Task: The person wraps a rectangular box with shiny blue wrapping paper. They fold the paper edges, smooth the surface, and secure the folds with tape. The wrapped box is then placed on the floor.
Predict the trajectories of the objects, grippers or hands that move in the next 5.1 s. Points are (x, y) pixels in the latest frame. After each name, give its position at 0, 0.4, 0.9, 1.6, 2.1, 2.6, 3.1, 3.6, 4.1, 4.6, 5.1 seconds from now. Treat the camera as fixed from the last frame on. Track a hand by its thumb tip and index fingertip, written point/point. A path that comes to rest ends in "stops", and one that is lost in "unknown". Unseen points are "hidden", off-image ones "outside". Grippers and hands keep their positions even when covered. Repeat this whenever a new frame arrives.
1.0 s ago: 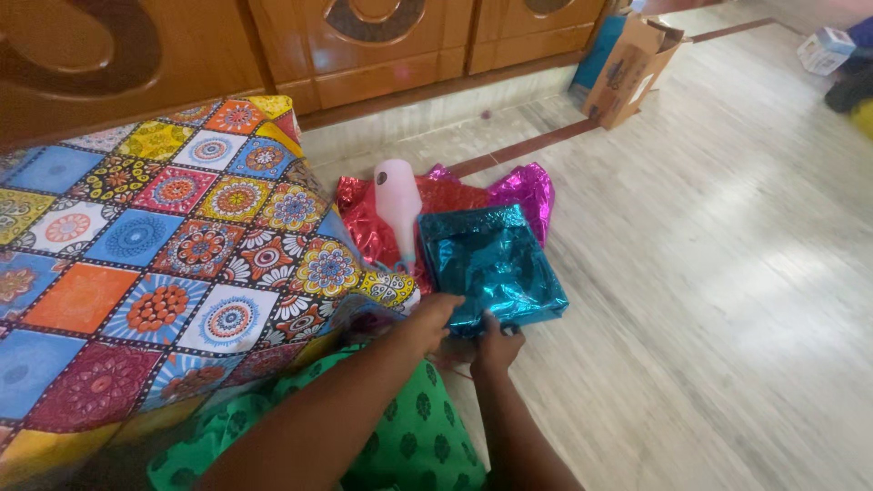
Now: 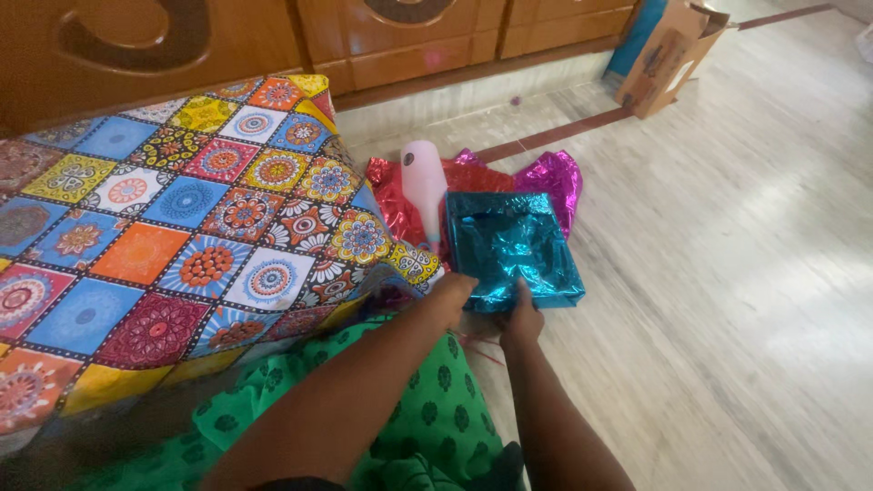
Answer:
box wrapped in shiny blue paper: (511, 250) (528, 251) (582, 149) (113, 186) (34, 221) (67, 210) outside outside stops
left hand: (481, 278)/(478, 284) (505, 293)/(493, 281) (451, 350)/(458, 303) (13, 265)/outside (32, 378)/outside outside outside (104, 272)/(22, 214) (122, 270)/(41, 215) (115, 272)/(43, 219) (109, 275)/(40, 223)
right hand: (522, 283)/(514, 293) (531, 281)/(536, 285) (588, 223)/(588, 218) (128, 232)/(159, 222) (83, 193)/(103, 197) (149, 193)/(157, 194) (188, 177)/(197, 186) (404, 264)/(394, 272) (324, 345)/(314, 335) (324, 338)/(317, 323) (330, 309)/(339, 300)

